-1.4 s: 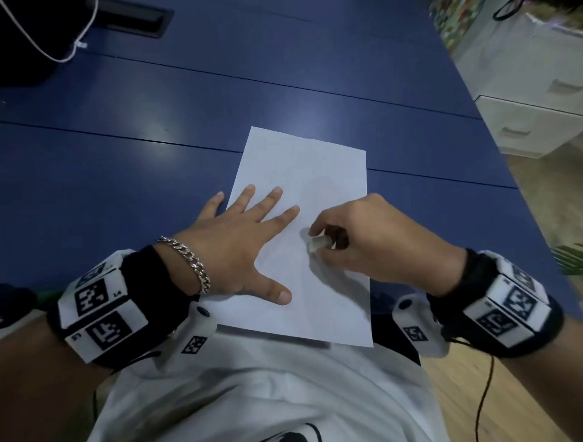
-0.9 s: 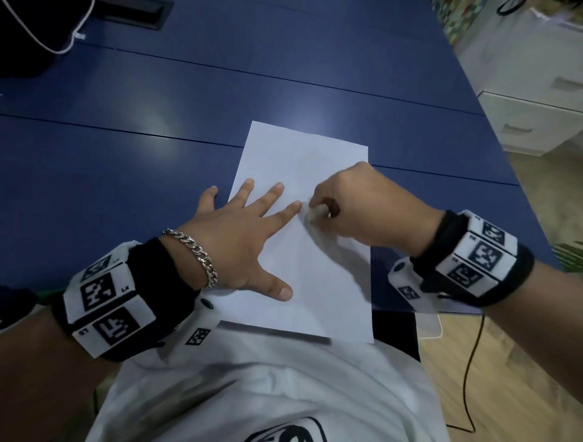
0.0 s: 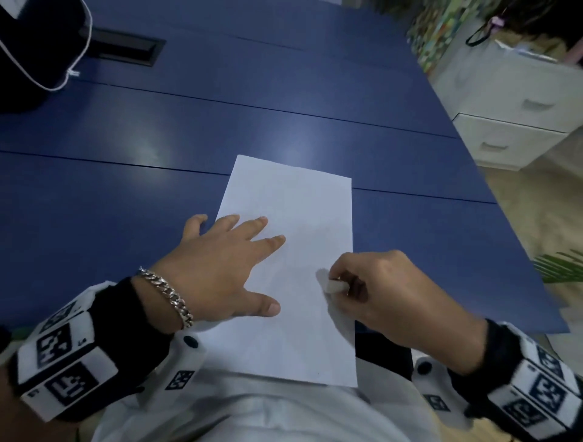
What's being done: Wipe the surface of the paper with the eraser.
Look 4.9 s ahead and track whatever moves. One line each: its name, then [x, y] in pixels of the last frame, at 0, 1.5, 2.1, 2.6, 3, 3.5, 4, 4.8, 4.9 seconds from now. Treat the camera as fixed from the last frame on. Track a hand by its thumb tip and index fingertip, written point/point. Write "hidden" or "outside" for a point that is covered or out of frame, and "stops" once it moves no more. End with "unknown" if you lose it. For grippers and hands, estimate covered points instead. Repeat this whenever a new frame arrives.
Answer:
white sheet of paper: [282, 264] [274, 283] [274, 295] [273, 295] [274, 294] [269, 291] [270, 277] [277, 238] [276, 238]
small white eraser: [336, 286] [294, 257] [317, 257] [297, 270] [296, 269] [348, 218] [340, 241] [357, 259] [349, 257]
left hand: [285, 305]/[285, 232] [293, 308]/[284, 217] [287, 294]/[280, 209] [289, 294]/[285, 212] [289, 294]/[278, 207] [286, 285]/[285, 206] [285, 304]/[287, 255] [289, 275]/[315, 224] [298, 282]/[324, 229]
right hand: [339, 288]/[336, 288] [299, 259]/[313, 263] [316, 258]/[318, 259] [302, 277]/[312, 277] [302, 276]/[310, 277] [347, 226]/[345, 223] [342, 239]/[342, 245] [359, 259]/[354, 263] [351, 262]/[345, 261]

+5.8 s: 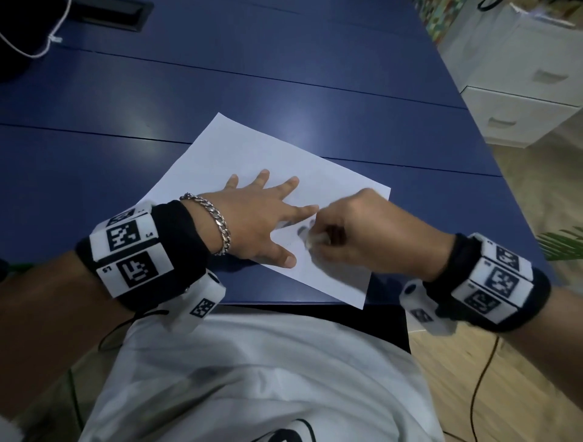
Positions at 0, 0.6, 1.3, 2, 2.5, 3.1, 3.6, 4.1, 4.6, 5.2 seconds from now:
white sheet of paper: [271, 208] [270, 207] [317, 210] [314, 207] [314, 207] [317, 208] [319, 209] stops
small white eraser: [316, 239] [313, 264] [328, 260] [269, 237] [270, 234] [312, 231] [335, 268] [263, 258] [270, 267] [313, 272]
left hand: [296, 261]/[318, 205] [295, 263]/[318, 205] [264, 296]/[268, 206] [266, 297]/[270, 198] [265, 298]/[269, 197] [267, 297]/[269, 195] [257, 287]/[278, 205] [253, 288]/[278, 213] [254, 288]/[281, 213] [259, 285]/[279, 213]
right hand: [315, 244]/[325, 248] [315, 266]/[328, 271] [328, 266]/[335, 267] [274, 243]/[280, 244] [276, 238]/[277, 239] [312, 239]/[312, 236] [335, 281]/[331, 265] [272, 265]/[266, 262] [274, 277]/[267, 268] [313, 283]/[309, 274]

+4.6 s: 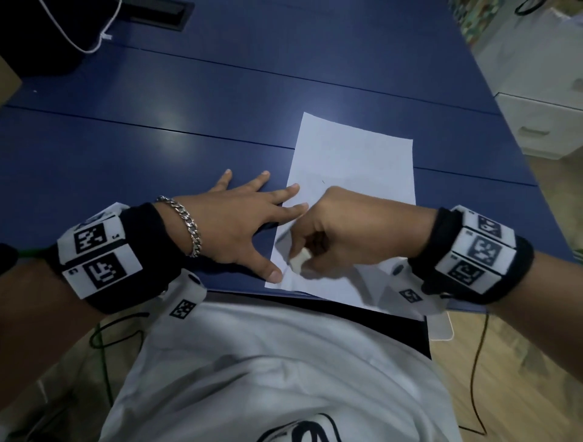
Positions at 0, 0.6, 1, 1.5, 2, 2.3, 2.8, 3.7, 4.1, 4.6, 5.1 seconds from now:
white sheet of paper: [350, 211] [351, 210] [350, 210] [330, 197] [280, 192] [279, 191] [276, 190] [277, 190] [279, 187] [280, 195] [278, 196]
small white eraser: [300, 261] [341, 268] [294, 260] [370, 254] [371, 222] [354, 248] [357, 244] [324, 272] [341, 266] [368, 248] [371, 249]
left hand: [283, 280]/[310, 210] [288, 278]/[309, 210] [286, 290]/[310, 214] [290, 288]/[301, 207] [302, 283]/[333, 220] [307, 292]/[334, 218] [305, 297]/[333, 216] [304, 299]/[333, 216] [305, 300]/[334, 216] [313, 294]/[350, 206] [308, 301]/[344, 214]
right hand: [303, 271]/[296, 261] [341, 279]/[337, 270] [303, 266]/[296, 261] [369, 259]/[365, 256] [374, 224]/[371, 223] [350, 250]/[354, 252] [359, 242]/[365, 252] [332, 275]/[338, 285] [345, 270]/[349, 279] [370, 252]/[369, 245] [368, 247]/[374, 258]

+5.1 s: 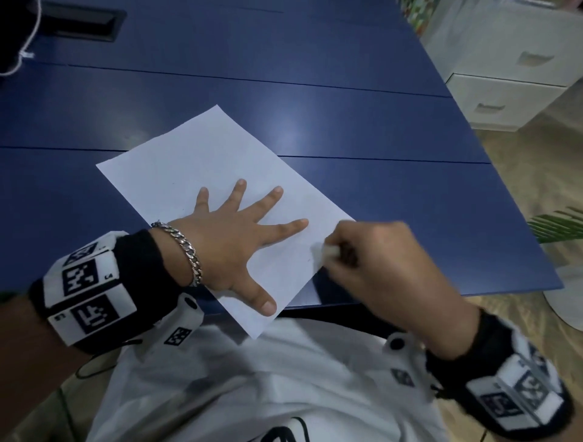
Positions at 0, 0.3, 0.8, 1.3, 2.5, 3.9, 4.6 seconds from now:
white sheet of paper: [230, 208] [225, 218] [225, 218] [226, 217] [220, 203] [238, 194] [233, 198]
small white eraser: [331, 252] [331, 243] [333, 241] [323, 237] [336, 240] [304, 257] [282, 278]
left hand: [274, 313]/[303, 218] [291, 297]/[312, 215] [289, 303]/[313, 214] [273, 306]/[305, 211] [229, 292]/[284, 220] [254, 282]/[272, 208] [269, 292]/[298, 217]
right hand: [327, 250]/[335, 260] [332, 247]/[334, 247] [333, 243]/[333, 241] [319, 239]/[322, 239] [337, 239]/[336, 241] [304, 264]/[297, 256] [290, 279]/[302, 285]

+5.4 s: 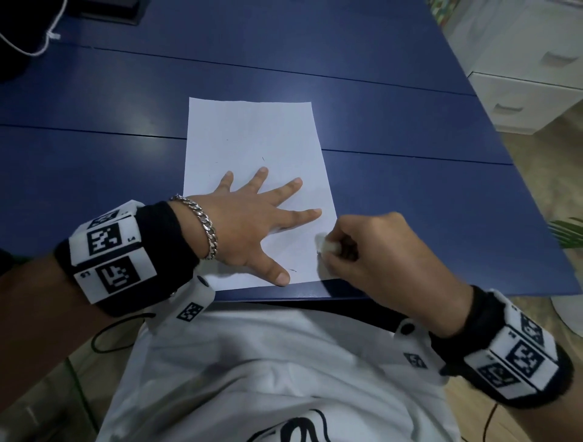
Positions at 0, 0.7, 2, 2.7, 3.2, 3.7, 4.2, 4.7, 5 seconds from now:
white sheet of paper: [255, 187] [260, 193] [259, 193] [256, 201] [252, 213] [245, 211] stops
small white eraser: [330, 246] [323, 235] [316, 221] [333, 258] [306, 245] [288, 268] [286, 242] [302, 254] [326, 259]
left hand: [290, 282]/[319, 210] [295, 291]/[316, 205] [296, 292]/[300, 188] [275, 295]/[303, 177] [271, 297]/[291, 191] [267, 302]/[281, 191] [268, 301]/[281, 191] [269, 301]/[282, 191] [254, 227]/[264, 156]
right hand: [330, 249]/[342, 255] [321, 239]/[323, 237] [314, 222]/[319, 226] [335, 258]/[333, 264] [307, 251]/[297, 239] [293, 271]/[297, 277] [289, 248]/[294, 252] [304, 255]/[305, 259] [327, 259]/[321, 260]

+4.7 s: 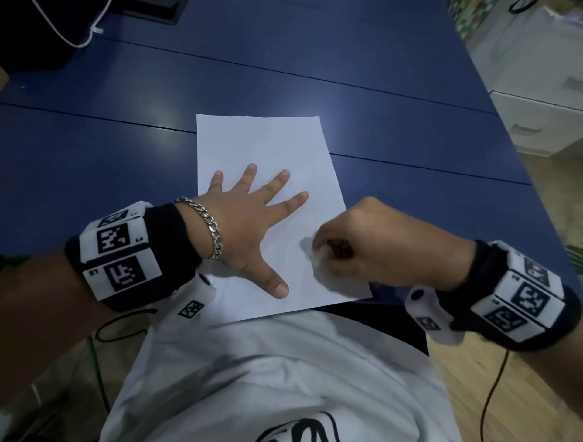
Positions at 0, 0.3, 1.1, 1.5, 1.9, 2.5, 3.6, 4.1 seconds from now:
small white eraser: [322, 254] [344, 261] [361, 234] [333, 215] [328, 210] [325, 209] [331, 213] [309, 245]
left hand: [286, 297]/[305, 192] [276, 224]/[291, 157] [285, 260]/[305, 184] [298, 279]/[317, 189] [303, 279]/[318, 187] [304, 279]/[319, 188] [287, 272]/[309, 186] [289, 273]/[308, 186]
right hand: [324, 255]/[323, 260] [346, 261]/[339, 262] [362, 235]/[355, 233] [335, 213]/[341, 221] [330, 211]/[342, 219] [330, 214]/[346, 221] [330, 214]/[335, 215] [313, 246]/[323, 252]

